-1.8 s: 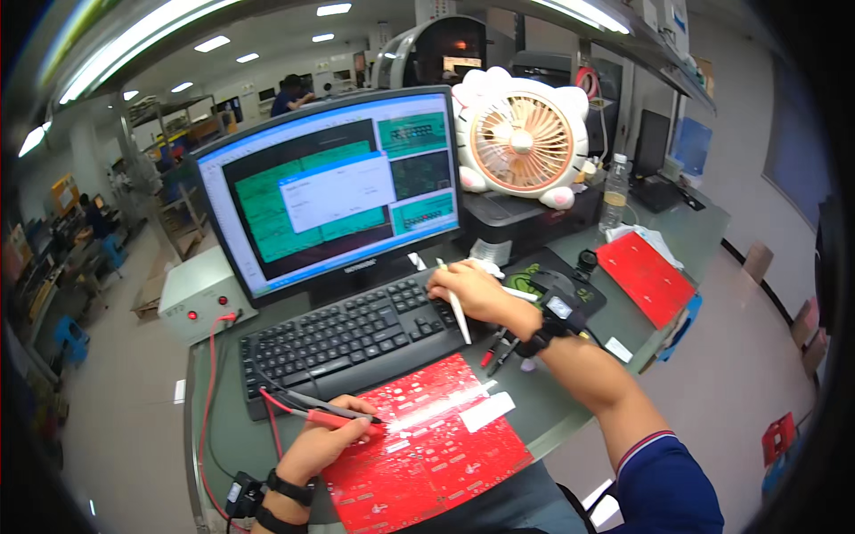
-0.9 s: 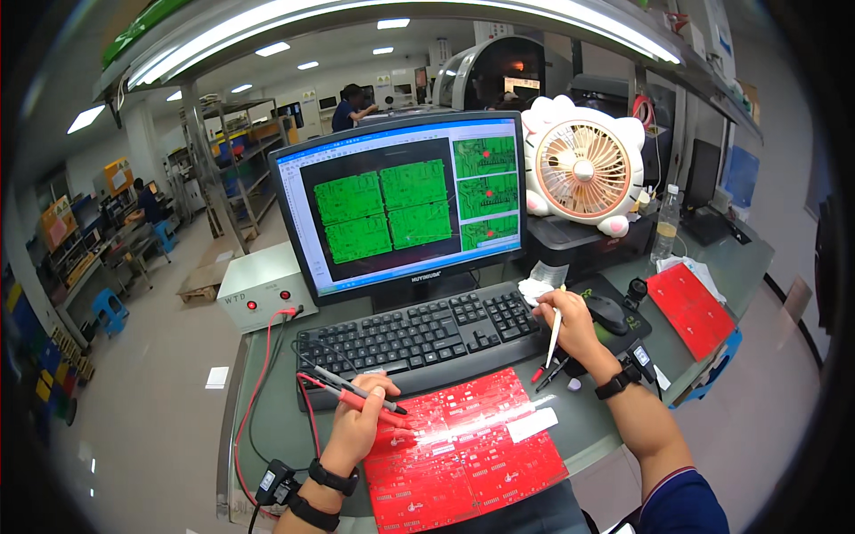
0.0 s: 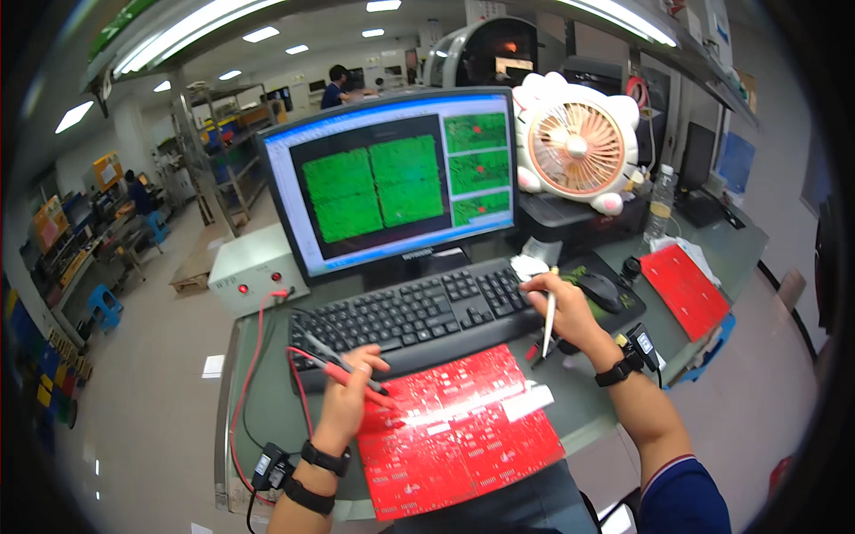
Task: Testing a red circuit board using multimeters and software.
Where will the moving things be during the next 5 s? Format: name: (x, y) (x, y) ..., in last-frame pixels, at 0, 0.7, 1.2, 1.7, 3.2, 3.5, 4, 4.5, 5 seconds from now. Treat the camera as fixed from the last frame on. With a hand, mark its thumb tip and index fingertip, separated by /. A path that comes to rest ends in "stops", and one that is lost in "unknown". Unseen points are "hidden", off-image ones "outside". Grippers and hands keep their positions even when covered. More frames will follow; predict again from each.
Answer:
red circuit board: (457, 430) (452, 433) (507, 277) (448, 399) (451, 437) stops
red multimeter probe: (355, 384) (246, 389) (288, 408) (346, 395) (357, 394) (239, 345) (418, 445) (427, 449) (425, 449)
gray multimeter probe: (347, 366) (243, 378) (280, 392) (343, 375) (354, 373) (236, 332) (419, 426) (429, 430) (428, 429)
white-handled craft knife: (550, 315) (515, 489) (627, 381) (604, 386) (603, 296) (603, 296) (601, 293) (601, 301) (599, 301)
left hand: (362, 365)/(383, 369) (229, 369)/(255, 361) (266, 378)/(305, 367) (350, 371)/(383, 379) (371, 368)/(383, 391) (235, 318)/(253, 328) (451, 457)/(455, 451) (458, 457)/(461, 454) (457, 456)/(461, 453)
right hand: (531, 298)/(531, 288) (499, 477)/(484, 469) (596, 336)/(595, 319) (566, 365)/(549, 362) (590, 290)/(599, 263) (589, 289)/(598, 262) (591, 289)/(594, 261) (593, 300)/(593, 278) (590, 299)/(590, 278)

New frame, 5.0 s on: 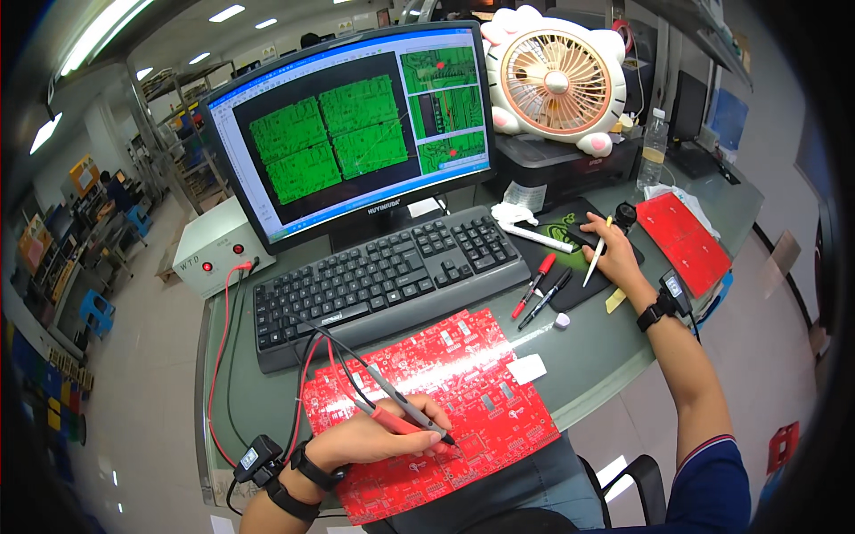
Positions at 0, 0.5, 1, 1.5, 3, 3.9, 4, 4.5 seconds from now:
gray multimeter probe: (407, 406) (414, 407) (408, 397) (508, 400) (497, 394) (498, 395) (496, 394) (415, 428)
white-handled craft knife: (596, 254) (632, 262) (459, 413) (559, 377) (548, 394) (547, 402) (544, 402) (535, 418)
left hand: (441, 436)/(447, 431) (444, 437)/(448, 431) (439, 438)/(447, 421) (438, 445)/(432, 436) (444, 447)/(429, 436) (446, 447)/(429, 442) (445, 448)/(430, 439) (449, 454)/(449, 443)
right hand: (586, 252)/(586, 229) (609, 228)/(605, 216) (402, 415)/(406, 391) (497, 388)/(502, 393) (483, 389)/(495, 392) (484, 395)/(494, 395) (482, 395)/(492, 394) (476, 402)/(465, 390)

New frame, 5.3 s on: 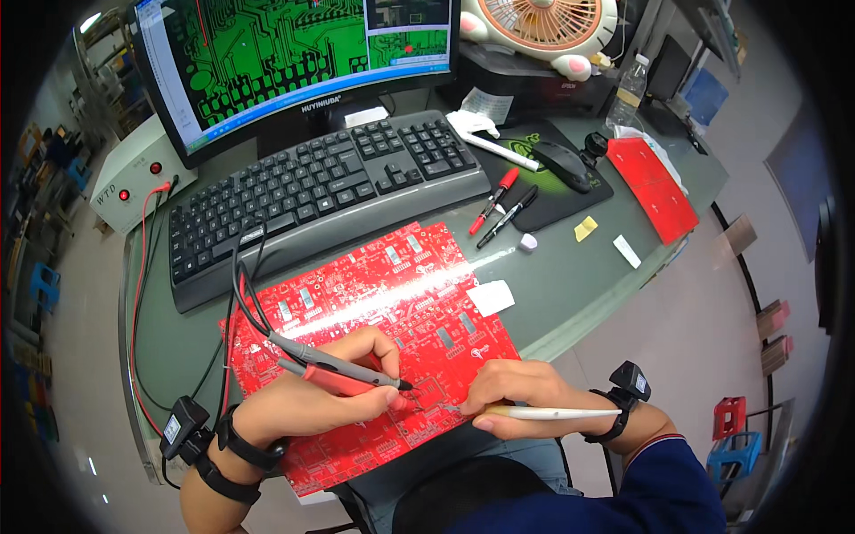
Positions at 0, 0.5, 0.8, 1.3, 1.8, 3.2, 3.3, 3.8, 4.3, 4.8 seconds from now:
red multimeter probe: (353, 387) (354, 394) (341, 371) stops
gray multimeter probe: (342, 364) (340, 370) (325, 342) stops
white-handled craft knife: (537, 413) (518, 422) (520, 428) (518, 442) (516, 441) (513, 446) (513, 447) (510, 450) (511, 427) (510, 427)
left hand: (399, 398)/(392, 379) (400, 405)/(393, 386) (387, 377)/(376, 366) (386, 376)/(377, 364) (386, 377)/(377, 363) (388, 380)/(376, 361) (388, 380)/(376, 361) (387, 374)/(376, 361) (387, 384)/(375, 365) (384, 373)/(373, 362)
right hand: (477, 426)/(470, 413) (458, 425)/(451, 411) (451, 427)/(465, 415) (453, 431)/(470, 424) (453, 430)/(475, 425) (452, 430)/(473, 428) (454, 431)/(472, 428) (454, 432)/(468, 429) (470, 420)/(458, 412) (480, 417)/(456, 417)

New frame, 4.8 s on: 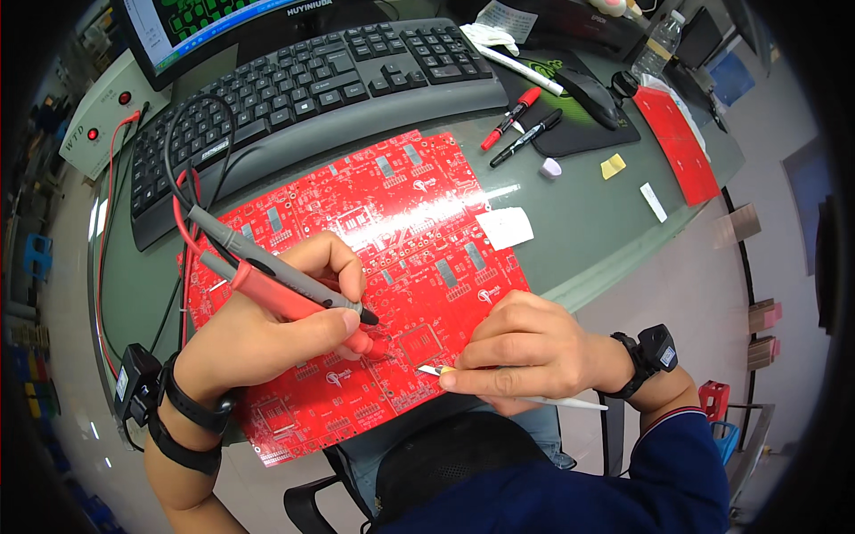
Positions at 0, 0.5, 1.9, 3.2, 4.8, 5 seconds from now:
white-handled craft knife: (516, 391) (514, 389) (521, 416) (527, 400) stops
right hand: (480, 374)/(452, 376) (481, 373)/(451, 375) (442, 390)/(477, 387) (448, 388)/(463, 375) (450, 389)/(465, 378) (440, 388)/(438, 365)

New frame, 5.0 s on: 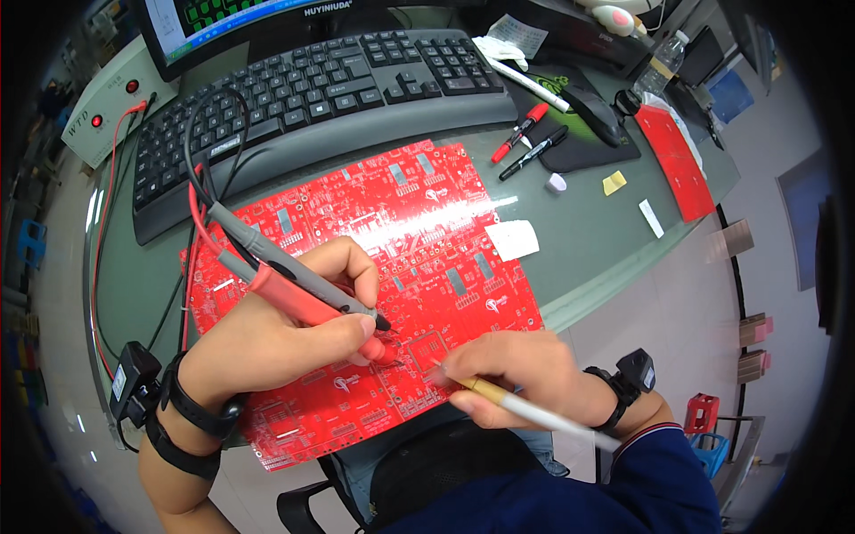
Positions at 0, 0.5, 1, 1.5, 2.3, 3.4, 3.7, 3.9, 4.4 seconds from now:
red circuit board: (367, 299) (365, 324) (371, 361) (725, 63) (700, 170) (668, 159) (670, 160) (671, 162) (694, 163)
red multimeter probe: (318, 314) (138, 214) (101, 177) (112, 184) (134, 185) (133, 197) (133, 199) (134, 194) (132, 204)
gray multimeter probe: (297, 270) (131, 179) (94, 163) (107, 170) (128, 167) (132, 180) (130, 180) (133, 175) (125, 183)
white-handled craft knife: (529, 410) (455, 414) (462, 422) (735, 243) (699, 204) (686, 216) (688, 215) (688, 206) (679, 204)
left hand: (376, 326)/(366, 307) (139, 159)/(162, 165) (90, 145)/(100, 149) (101, 149)/(111, 157) (133, 141)/(138, 159) (128, 157)/(138, 170) (132, 158)/(139, 172) stops
right hand: (447, 396)/(448, 374) (433, 394)/(401, 371) (429, 404)/(408, 395) (748, 180)/(750, 165) (699, 177)/(691, 176) (684, 209)/(686, 201) (690, 205)/(689, 204) (685, 196)/(688, 196) (671, 179)/(677, 182)

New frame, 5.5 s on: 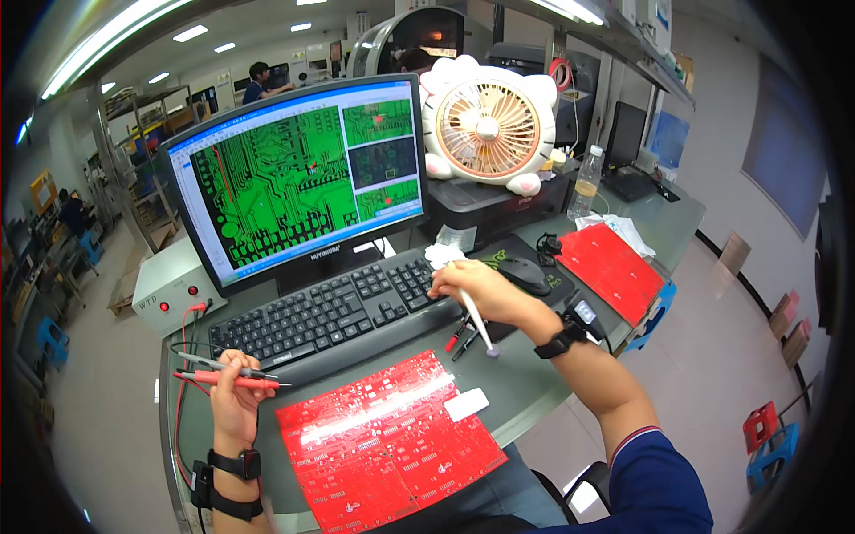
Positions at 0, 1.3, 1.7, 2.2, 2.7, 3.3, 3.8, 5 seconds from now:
red circuit board: (390, 443) (390, 443) (390, 443) (390, 443) (380, 441) (403, 476) (404, 464) (404, 464)
red multimeter probe: (235, 380) (242, 380) (265, 386) (271, 387) (254, 388) (303, 404) (338, 413) (337, 417)
gray multimeter probe: (230, 367) (234, 366) (253, 368) (262, 370) (247, 374) (301, 384) (342, 394) (437, 365)
white-handled craft knife: (473, 311) (462, 288) (478, 296) (476, 296) (489, 452) (512, 499) (525, 477) (473, 362)
left hand: (234, 358)/(240, 363) (242, 356)/(246, 364) (266, 363)/(286, 370) (268, 364)/(292, 373) (247, 364)/(277, 374) (300, 374)/(332, 400) (355, 391)/(374, 421) (354, 395)/(359, 425)
right hand: (442, 292)/(439, 290) (444, 269)/(448, 270) (463, 270)/(461, 266) (464, 271)/(461, 266) (459, 455)/(443, 423) (494, 501)/(472, 498) (493, 483)/(483, 468) (421, 371)/(433, 368)

